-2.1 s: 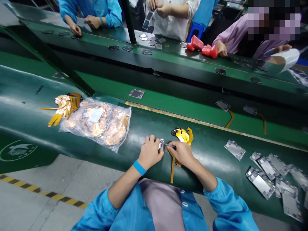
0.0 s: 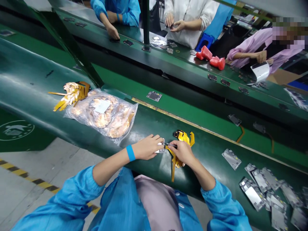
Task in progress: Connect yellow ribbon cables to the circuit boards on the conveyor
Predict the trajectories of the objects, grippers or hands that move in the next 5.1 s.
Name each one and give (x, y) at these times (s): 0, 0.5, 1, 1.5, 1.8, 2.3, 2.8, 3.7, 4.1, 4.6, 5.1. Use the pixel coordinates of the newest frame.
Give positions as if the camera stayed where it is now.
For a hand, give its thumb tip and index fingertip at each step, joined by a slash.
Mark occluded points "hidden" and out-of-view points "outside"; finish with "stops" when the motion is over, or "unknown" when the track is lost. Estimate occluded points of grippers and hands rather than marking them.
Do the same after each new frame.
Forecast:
grey circuit board: (160, 146) (159, 144) (159, 144) (158, 144) (158, 143) (158, 143) (162, 145) (183, 96) (180, 100) stops
grey circuit board: (154, 96) (154, 96) (154, 96) (154, 96) (154, 96) (154, 96) (154, 96) (154, 96) (193, 106) (205, 106) (168, 141)
yellow ribbon cable: (174, 163) (172, 162) (172, 163) (171, 161) (171, 161) (173, 163) (176, 162) (202, 108) (197, 105) stops
small black stick tool: (172, 145) (171, 144) (170, 145) (170, 144) (169, 144) hidden hidden (200, 135) (199, 135) (202, 135) (194, 137)
left hand: (157, 153)/(162, 149) (157, 151)/(159, 150) (157, 152)/(158, 150) (156, 152)/(162, 150) (159, 153)/(166, 148) (159, 153)/(165, 148) (156, 151)/(161, 148) (152, 102)/(160, 94) (172, 108)/(178, 105) (177, 109)/(189, 100) (148, 140)/(162, 127)
right hand: (169, 146)/(168, 148) (168, 146)/(167, 147) (168, 146)/(167, 148) (167, 145)/(167, 148) (167, 145)/(167, 148) (165, 145)/(166, 146) (168, 144)/(169, 146) (204, 134)/(198, 135) (203, 134)/(198, 136) (202, 134)/(199, 135) (191, 138)/(191, 136)

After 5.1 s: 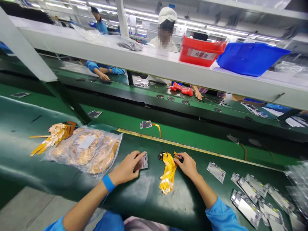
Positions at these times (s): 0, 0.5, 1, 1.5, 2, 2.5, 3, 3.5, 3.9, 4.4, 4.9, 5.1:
grey circuit board: (142, 162) (145, 171) (143, 170) (144, 170) (147, 168) (144, 170) (141, 170) (140, 170) (141, 169) (139, 169) (143, 168) (145, 158)
yellow ribbon cable: hidden hidden (173, 166) (173, 161) (161, 179) (156, 186) (154, 187) (154, 187) (154, 187) (154, 188) (154, 182) (159, 170)
small black stick tool: (179, 157) (175, 157) (179, 155) (183, 152) (163, 164) (157, 169) (156, 170) (155, 169) (155, 167) (170, 166) (184, 165) (189, 166)
left hand: (134, 170)/(147, 153) (137, 180)/(148, 165) (136, 179)/(146, 165) (142, 172)/(142, 171) (148, 171)/(146, 169) (144, 175)/(146, 172) (141, 177)/(145, 176) (143, 182)/(149, 173) (146, 184)/(150, 175) (144, 185)/(149, 175) (135, 176)/(144, 169) (135, 164)/(145, 157)
right hand: (176, 158)/(176, 156) (170, 158)/(172, 160) (173, 154)/(173, 154) (176, 149)/(177, 152) (156, 166)/(157, 168) (153, 170)/(153, 171) (153, 171)/(152, 173) (152, 171)/(151, 172) (151, 168)/(152, 171) (151, 171)/(152, 173) (185, 164)/(184, 166) (192, 165)/(189, 167)

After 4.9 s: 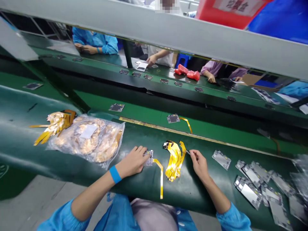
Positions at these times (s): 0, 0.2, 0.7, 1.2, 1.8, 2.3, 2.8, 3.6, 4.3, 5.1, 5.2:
grey circuit board: (148, 158) (154, 149) (171, 117) stops
grey circuit board: (221, 160) (221, 160) (221, 160) (220, 157) (211, 156) (160, 163) (146, 162) (147, 162) (148, 161) (140, 159) (140, 159)
yellow ribbon cable: (161, 172) (169, 162) (183, 117) stops
yellow ribbon cable: hidden hidden hidden hidden hidden hidden (183, 152) (180, 155) (172, 153) (170, 158) (169, 157)
small black stick tool: (189, 153) (194, 154) (194, 154) hidden hidden hidden (187, 145) (187, 143) (186, 142) (176, 154) (175, 155)
left hand: (141, 163)/(148, 157) (140, 153)/(150, 146) (150, 125)/(149, 123) (150, 141)/(150, 138) (151, 142)/(151, 139) (153, 168)/(155, 162) (142, 168)/(142, 163) (145, 168)/(144, 164) (146, 162)/(147, 158) (165, 160)/(165, 162) (165, 160)/(164, 165)
right hand: (191, 152)/(188, 153) (197, 153)/(193, 154) (194, 154)/(191, 155) (214, 158)/(217, 155) (214, 154)/(215, 154) (161, 158)/(161, 157) (185, 145)/(184, 145) (184, 145)/(183, 144) (179, 144)/(178, 144) (170, 154)/(165, 146) (166, 156)/(162, 147)

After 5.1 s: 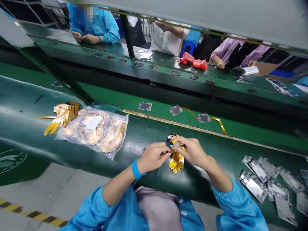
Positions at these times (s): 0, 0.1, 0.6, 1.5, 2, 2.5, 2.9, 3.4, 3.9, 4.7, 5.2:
grey circuit board: (144, 150) (144, 150) (144, 150) (157, 150) (153, 155) (146, 149) (148, 148) (147, 148) (146, 148) (143, 149) (143, 150)
yellow ribbon cable: (174, 151) (173, 150) (172, 152) (170, 164) (161, 168) (160, 164) stops
small black stick tool: (181, 147) (180, 148) (185, 142) (170, 149) (170, 150) (163, 146) (161, 146) (160, 147) (159, 145) hidden hidden
left hand: (169, 153)/(170, 154) (169, 153)/(169, 158) (157, 148)/(158, 149) (157, 153)/(155, 150) (156, 161)/(159, 150) (148, 155)/(151, 150) (147, 155)/(151, 150) (147, 158)/(151, 151) (150, 161)/(153, 152) (155, 162)/(157, 150) (149, 159)/(154, 152)
right hand: (175, 147)/(169, 139) (171, 148)/(167, 140) (177, 144)/(178, 147) (167, 151)/(165, 149) (165, 151)/(165, 154) (160, 147)/(160, 150) (159, 148)/(158, 149) (159, 148)/(158, 150) (158, 147)/(158, 149) (156, 146)/(156, 148) (159, 146)/(160, 148)

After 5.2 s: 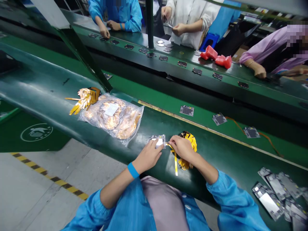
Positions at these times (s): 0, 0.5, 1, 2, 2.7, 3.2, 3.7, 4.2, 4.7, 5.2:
grey circuit board: (159, 142) (164, 141) (173, 116) (184, 103) stops
grey circuit board: (187, 110) (187, 110) (187, 110) (204, 115) (208, 113) (205, 112) (181, 113) (164, 145) stops
yellow ribbon cable: (175, 157) (178, 155) (190, 120) (193, 95) stops
yellow ribbon cable: hidden (182, 148) (186, 146) (195, 151) (197, 152) (197, 151) (198, 150) (200, 162) (181, 163) (179, 161)
small black stick tool: hidden (201, 141) (201, 141) (211, 143) (213, 143) (213, 143) (216, 143) (206, 145) (182, 145) (176, 143)
left hand: (159, 152)/(164, 146) (154, 146)/(162, 141) (160, 120)/(165, 108) (192, 119)/(198, 113) (195, 119)/(199, 112) (190, 119)/(194, 111) (166, 118)/(168, 112) (152, 152)/(157, 145) (164, 151)/(169, 147) (162, 150)/(165, 148)
right hand: (171, 141)/(171, 143) (195, 140)/(197, 141) (195, 139)/(195, 143) (206, 141)/(202, 142) (208, 142)/(204, 141) (208, 141)/(204, 141) (210, 141)/(207, 141) (200, 145)/(196, 145) (175, 146)/(177, 148) (173, 144)/(173, 147)

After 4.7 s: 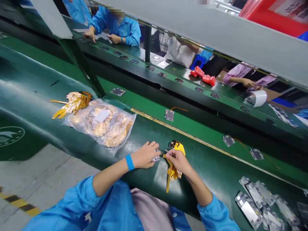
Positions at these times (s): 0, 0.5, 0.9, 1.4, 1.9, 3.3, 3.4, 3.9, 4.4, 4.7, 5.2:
grey circuit board: (155, 155) (153, 154) (151, 152) (152, 153) (151, 153) (151, 152) (150, 152) (151, 153) (154, 142) (160, 112) (160, 113)
yellow ribbon cable: (170, 173) (168, 171) (165, 170) (165, 170) (165, 170) (166, 169) (167, 170) (166, 167) (170, 154) (176, 108) (180, 110)
small black stick tool: (171, 154) (165, 152) (163, 151) (163, 151) (163, 152) hidden hidden (177, 150) (199, 149) stops
left hand: (154, 161)/(158, 156) (151, 160)/(155, 158) (149, 159)/(152, 159) (149, 160)/(152, 158) (149, 160)/(153, 158) (149, 161)/(158, 156) (148, 161)/(158, 156) (148, 158)/(153, 155) (153, 144)/(162, 138) (157, 113)/(157, 107) (136, 106)/(145, 101)
right hand: (165, 156)/(166, 158) (163, 154)/(163, 157) (161, 153)/(160, 155) (161, 153)/(160, 154) (161, 153)/(160, 155) (158, 151)/(158, 153) (158, 152)/(157, 154) (172, 148)/(171, 151) (201, 150)/(199, 152) stops

